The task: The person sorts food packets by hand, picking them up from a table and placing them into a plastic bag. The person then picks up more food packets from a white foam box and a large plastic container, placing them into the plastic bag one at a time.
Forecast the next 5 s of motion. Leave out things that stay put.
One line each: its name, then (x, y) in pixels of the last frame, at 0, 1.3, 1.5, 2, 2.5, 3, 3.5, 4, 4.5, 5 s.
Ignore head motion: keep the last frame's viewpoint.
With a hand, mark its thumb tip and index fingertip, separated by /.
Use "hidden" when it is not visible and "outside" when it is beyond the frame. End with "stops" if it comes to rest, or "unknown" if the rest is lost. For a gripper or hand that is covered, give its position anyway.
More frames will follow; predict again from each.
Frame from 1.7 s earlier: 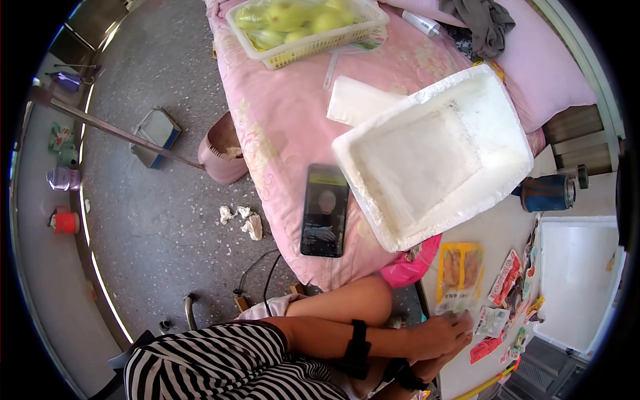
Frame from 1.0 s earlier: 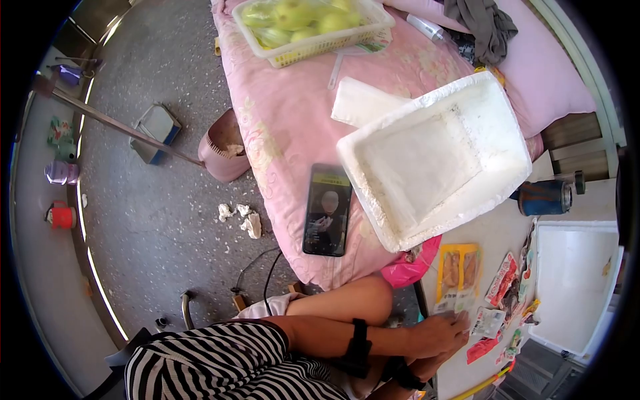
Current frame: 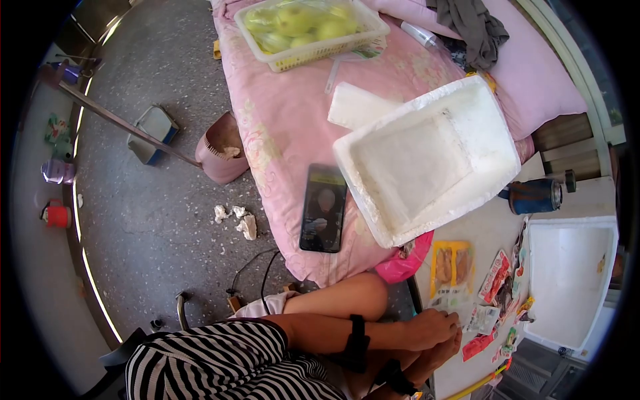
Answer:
clear bag with yellow snack packets: (451, 276) outside outside outside hidden hidden hidden hidden hidden hidden
clear plastic bag: hidden hidden hidden hidden hidden hidden hidden (488, 293) (452, 370) (459, 324)
left hand: (443, 336)/(446, 329) outside outside outside (429, 398)/(426, 395) (458, 290)/(462, 284) (410, 185)/(409, 173) (467, 295)/(475, 296) (433, 375)/(445, 375) (456, 322)/(457, 315)
right hand: (455, 328)/(451, 321) outside outside outside outside outside (426, 392)/(429, 389) outside/(438, 388) (471, 383)/(467, 365) (447, 335)/(440, 327)

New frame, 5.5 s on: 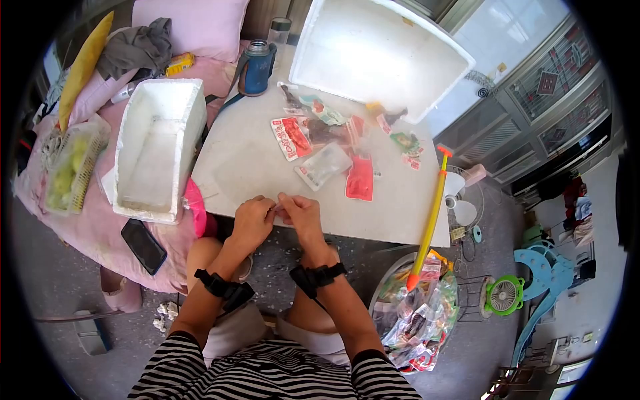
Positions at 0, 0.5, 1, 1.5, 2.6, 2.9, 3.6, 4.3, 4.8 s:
clear plastic bag: (252, 180) (254, 176) (242, 171) (243, 173) (266, 172) (266, 174) (251, 171) (254, 171) (246, 161)
pink and white snack packet: (323, 166) (323, 166) (323, 166) (334, 177) (323, 228) (303, 223) (286, 207) (259, 172) (247, 162)
left hand: (272, 212)/(271, 209) (241, 186)/(242, 184) (261, 192)/(261, 188) (264, 193)/(263, 191) (276, 200)/(275, 198) (279, 202)/(280, 198) (276, 201)/(279, 194) (274, 204)/(278, 191) (263, 193)/(265, 185)
right hand: (282, 195)/(278, 205) (284, 199)/(284, 207) (340, 170)/(332, 156) (343, 174)/(340, 182) (335, 224)/(335, 234) (314, 216)/(315, 224) (307, 212)/(309, 208) (286, 208)/(279, 201) (324, 193)/(332, 182)

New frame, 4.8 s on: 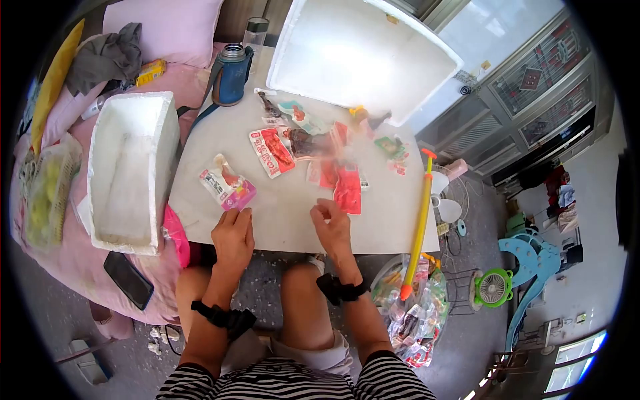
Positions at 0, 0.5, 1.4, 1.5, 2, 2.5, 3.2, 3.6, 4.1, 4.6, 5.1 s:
clear plastic bag: (226, 186) (227, 190) (228, 188) (227, 188) (216, 197) (214, 194) (218, 198) (217, 198) (212, 195) stops
pink and white snack packet: hidden (355, 162) (366, 173) (362, 186) (280, 245) (274, 236) (238, 213) (206, 204) (198, 197) stops
red snack packet: (348, 190) (357, 199) (397, 215) stops
left hand: (248, 219)/(249, 211) (255, 228)/(254, 219) (251, 224)/(249, 220) (252, 224)/(250, 221) (249, 224)/(250, 215) (241, 229)/(242, 214) (245, 235)/(247, 223) (243, 233)/(246, 217) (240, 233)/(243, 218) (241, 230)/(243, 217) (245, 228)/(244, 219)
right hand: (312, 213)/(320, 200) (354, 208)/(358, 208) (371, 179)/(373, 181) (377, 189)/(372, 193) (307, 242)/(300, 241) (303, 233)/(296, 238) (265, 220)/(259, 221) (254, 222)/(247, 221) (233, 209)/(228, 212) (311, 172)/(314, 170) (314, 131)/(311, 122)

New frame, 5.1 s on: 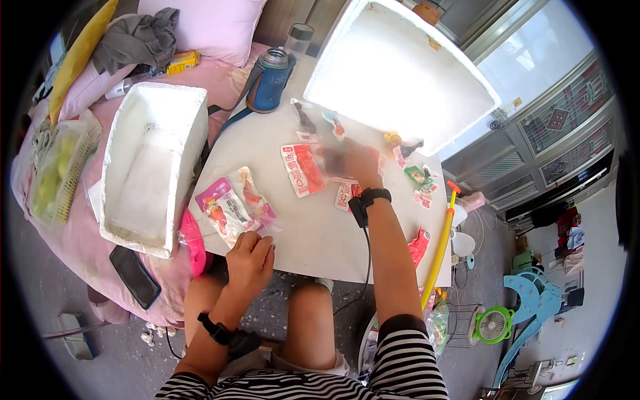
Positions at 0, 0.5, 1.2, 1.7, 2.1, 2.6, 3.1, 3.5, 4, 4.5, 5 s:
clear plastic bag: (238, 210) (228, 211) (231, 218) (228, 218) (224, 219) (220, 220) (217, 211) (225, 213) (280, 263) (411, 380) (431, 325)
pink and white snack packet: (253, 198) (245, 200) (249, 212) (245, 209) (237, 202) (227, 196) (230, 193) (243, 199) hidden hidden hidden
pink and white snack packet: (226, 211) (219, 213) (218, 215) (220, 218) (219, 217) (214, 214) (209, 208) (214, 212) (272, 265) (405, 380) hidden
teal and white snack packet: (335, 126) (360, 208) (291, 276) (290, 263) (269, 249) (257, 234) hidden hidden hidden hidden hidden
left hand: (270, 249)/(270, 241) (260, 251)/(256, 237) (240, 251)/(241, 237) (249, 254)/(250, 248) (254, 260)/(252, 258) (251, 254)/(252, 246) (243, 250)/(247, 240) (246, 256)/(245, 250) (277, 298)/(277, 295) (331, 382)/(343, 375) (260, 347)/(261, 336)
right hand: (348, 153)/(346, 143) (400, 220)/(388, 214) (335, 274)/(323, 272) (323, 271)/(316, 264) (291, 249)/(279, 241) (276, 242)/(269, 235) (250, 231)/(245, 237) (259, 222)/(283, 220) (290, 267)/(296, 263) (428, 377)/(431, 374) (425, 332)/(425, 331)

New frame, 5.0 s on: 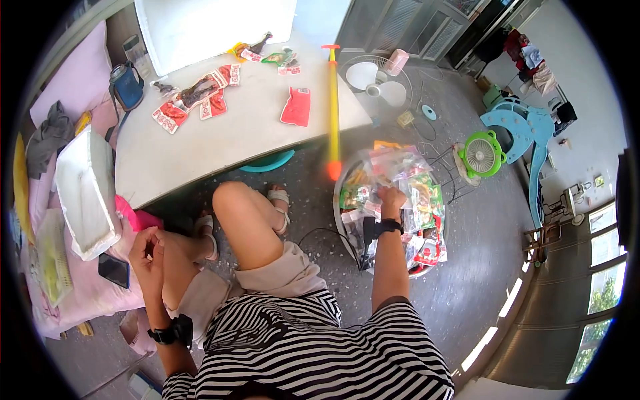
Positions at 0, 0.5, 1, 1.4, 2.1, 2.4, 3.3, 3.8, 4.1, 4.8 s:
clear plastic bag: hidden hidden hidden (83, 212) (153, 164) (147, 157) (135, 156) (147, 157) stops
large packet of dark meat: (201, 90) (201, 90) (201, 90) (201, 90) (201, 90) (201, 90) (201, 90) (197, 86) (312, 88) (356, 168)
left hand: (161, 242)/(156, 231) (110, 249)/(109, 247) (97, 230)/(94, 227) (83, 218)/(84, 224) (173, 176)/(165, 175) (177, 166)/(172, 169) (157, 174)/(152, 170) (158, 171)/(155, 166) stops
right hand: (388, 185)/(389, 185) (334, 197)/(333, 196) (296, 191)/(296, 191) (276, 185)/(277, 186) (171, 156)/(174, 164) (170, 150)/(180, 156) (188, 107)/(199, 108) (211, 75)/(212, 79) (344, 105)/(343, 102) (384, 168)/(380, 170)

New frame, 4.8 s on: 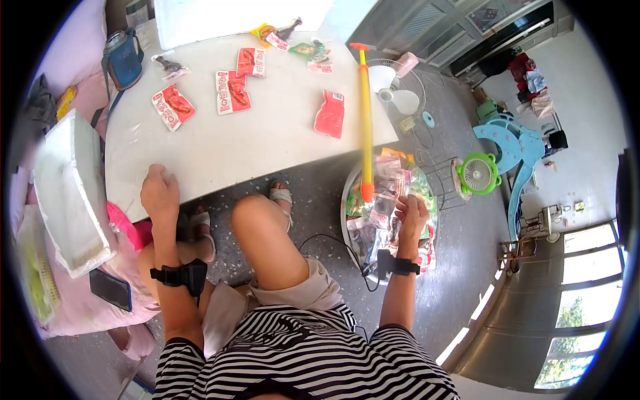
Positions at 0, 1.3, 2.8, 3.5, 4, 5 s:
red snack packet: (329, 114) (199, 172) (132, 156) stops
clear plastic bag: (150, 158) (139, 174) (129, 166) stops
red snack packet: (173, 107) (173, 107) (173, 107) (205, 122) (197, 162) (122, 175)
right hand: (413, 196)/(407, 195) (231, 172)/(215, 167) (187, 151)/(186, 150) (227, 110)/(226, 110) (208, 150)/(207, 150) (233, 102)/(252, 102)

